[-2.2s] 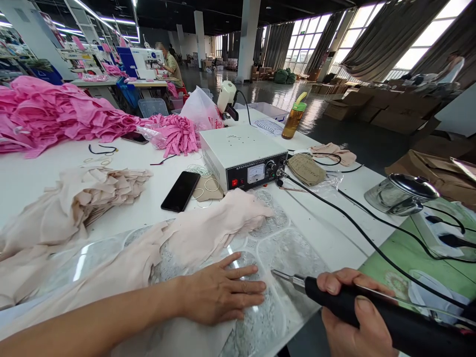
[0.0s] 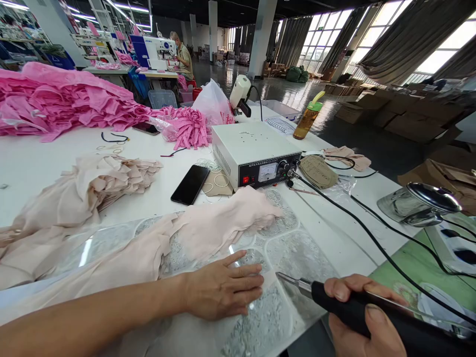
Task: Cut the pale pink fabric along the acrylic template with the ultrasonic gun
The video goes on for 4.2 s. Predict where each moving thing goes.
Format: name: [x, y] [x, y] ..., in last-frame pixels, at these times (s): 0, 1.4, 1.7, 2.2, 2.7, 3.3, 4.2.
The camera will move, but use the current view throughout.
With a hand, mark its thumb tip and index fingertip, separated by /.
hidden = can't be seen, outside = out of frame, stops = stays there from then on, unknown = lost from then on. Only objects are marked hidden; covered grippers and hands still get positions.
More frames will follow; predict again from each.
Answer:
black ultrasonic cutting gun: [398, 324] [383, 317] [388, 320] [391, 331] [401, 329] [398, 328] [433, 322]
sheer pale pink fabric piece: [192, 334] [189, 335] [189, 335] [190, 336] [188, 340] [187, 333] [207, 301]
left hand: [250, 313]/[262, 294] [250, 310]/[259, 292] [250, 310]/[259, 295] [250, 311]/[257, 294] [249, 312]/[258, 297] [248, 307]/[256, 289] [246, 287]/[240, 286]
right hand: [370, 298]/[372, 298] [346, 289]/[350, 290] [346, 291]/[352, 290] [359, 303]/[358, 303] [363, 301]/[364, 296] [356, 291]/[356, 292] [360, 276]/[361, 274]

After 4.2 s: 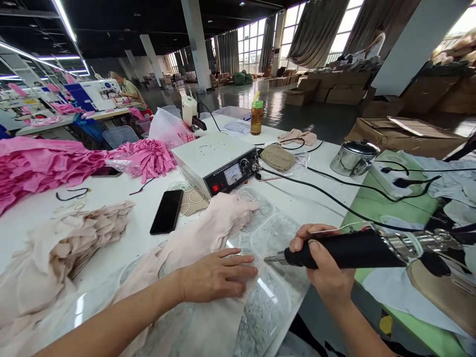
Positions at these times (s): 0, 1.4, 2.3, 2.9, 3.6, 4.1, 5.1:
black ultrasonic cutting gun: [357, 250] [341, 252] [333, 277] [330, 277] [319, 281] [317, 284] [310, 291]
sheer pale pink fabric piece: [208, 321] [206, 331] [204, 333] [204, 336] [202, 338] [203, 344] [206, 348]
left hand: [242, 290]/[238, 291] [241, 300]/[236, 298] [242, 299]/[237, 301] [242, 299]/[237, 299] [242, 299]/[237, 302] stops
right hand: [309, 238]/[311, 236] [308, 239]/[310, 237] [307, 264]/[305, 257] [303, 264]/[302, 259] [290, 270]/[291, 269] [291, 274]/[290, 269] [289, 284]/[286, 276]

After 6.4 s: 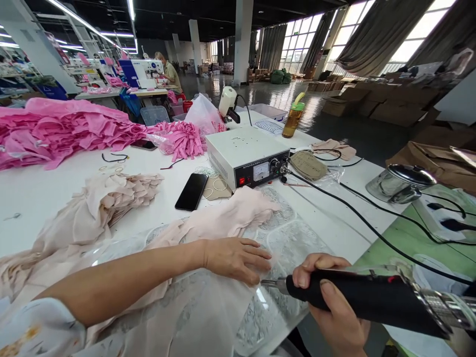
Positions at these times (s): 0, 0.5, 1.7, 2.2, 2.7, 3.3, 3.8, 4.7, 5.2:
black ultrasonic cutting gun: [368, 296] [370, 293] [355, 296] [370, 287] [409, 297] [360, 257] [355, 256] [353, 251] [345, 254]
sheer pale pink fabric piece: [210, 309] [212, 306] [209, 311] [212, 342] [269, 326] [275, 321] [271, 322] [268, 305] [268, 305]
left hand: [255, 285]/[249, 285] [253, 281]/[253, 289] [250, 283]/[248, 291] [256, 316]/[257, 295] [262, 341]/[266, 305] [263, 342]/[266, 306] [261, 330]/[263, 299] [257, 302]/[259, 293] [260, 303]/[261, 293]
right hand: [324, 275]/[321, 271] [325, 271]/[322, 267] [314, 276]/[315, 277] [330, 264]/[326, 261] [376, 279]/[370, 271] [332, 248]/[325, 242] [332, 247]/[327, 243] [328, 244]/[320, 240] [332, 245]/[326, 242]

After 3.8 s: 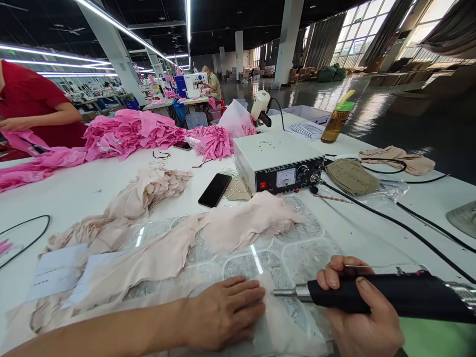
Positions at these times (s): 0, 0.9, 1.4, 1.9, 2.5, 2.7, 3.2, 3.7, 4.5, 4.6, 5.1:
black ultrasonic cutting gun: [390, 297] [387, 289] [372, 288] [364, 285] [356, 283] [361, 283] [402, 307] [412, 309] [395, 291] stops
sheer pale pink fabric piece: [269, 335] [269, 317] [269, 317] [268, 318] [268, 319] [268, 320] [274, 321] [277, 319] [277, 323] stops
left hand: [257, 338]/[265, 309] [258, 310]/[262, 301] [261, 312]/[264, 302] [261, 312]/[263, 300] [260, 312]/[263, 300] [261, 311]/[263, 299] [251, 297]/[272, 287] [259, 301]/[272, 294] [264, 307]/[273, 300] [265, 310]/[274, 302] [267, 312]/[276, 304]
right hand: [358, 277]/[352, 270] [351, 271]/[342, 264] [354, 273]/[349, 268] [344, 270]/[344, 270] [340, 270]/[337, 267] [332, 266]/[335, 269] [372, 290]/[359, 282] [369, 285]/[359, 279] [337, 264]/[339, 260] [337, 263]/[338, 259] [341, 266]/[339, 261]

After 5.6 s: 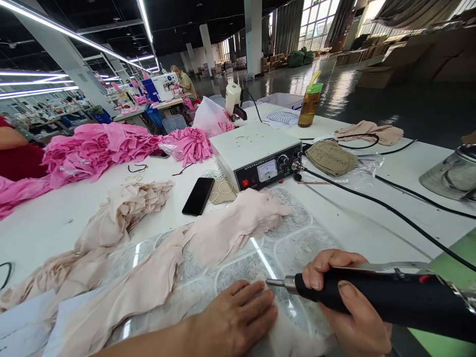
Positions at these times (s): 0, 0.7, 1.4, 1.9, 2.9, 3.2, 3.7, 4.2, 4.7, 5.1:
black ultrasonic cutting gun: [383, 296] [377, 299] [401, 318] [400, 319] [376, 310] [371, 307] [387, 304] [397, 305] [398, 305] [399, 310]
sheer pale pink fabric piece: [278, 337] [280, 341] [282, 343] [284, 344] [283, 347] [282, 346] [284, 340] stops
left hand: [268, 324]/[276, 311] [267, 333]/[275, 314] [265, 341]/[277, 320] [265, 350]/[278, 330] [266, 347]/[277, 335] [266, 346]/[276, 334] [264, 345]/[278, 331] stops
right hand: [341, 276]/[335, 268] [332, 279]/[333, 278] [368, 298]/[358, 289] [371, 298]/[360, 293] [358, 293]/[354, 292] [357, 289]/[351, 286] [357, 283]/[350, 279] [360, 283]/[351, 277] [362, 284]/[353, 278] [359, 287]/[351, 280]

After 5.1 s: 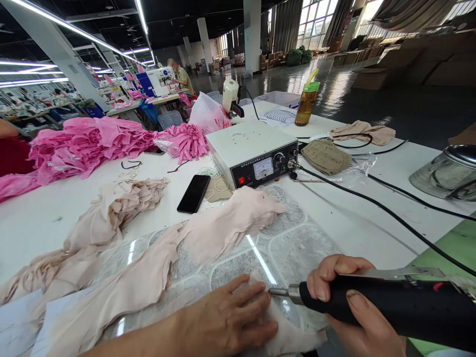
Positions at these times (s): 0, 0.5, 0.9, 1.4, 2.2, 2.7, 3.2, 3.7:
black ultrasonic cutting gun: [388, 304] [388, 311] [431, 330] [434, 329] [430, 330] [429, 338] outside outside
sheer pale pink fabric piece: [280, 335] [279, 335] [277, 336] [281, 334] [280, 335] [281, 336] [230, 326] [220, 320]
left hand: [259, 342]/[274, 327] [258, 343]/[273, 327] [260, 331]/[272, 315] [261, 336]/[276, 324] [265, 338]/[278, 324] [266, 337]/[279, 325] [248, 324]/[263, 313] [260, 343]/[275, 325]
right hand: [350, 283]/[343, 276] [343, 287]/[340, 284] [379, 305]/[367, 296] [375, 300]/[365, 291] [376, 301]/[364, 293] [361, 305]/[358, 303] outside/[418, 347] outside/[401, 342]

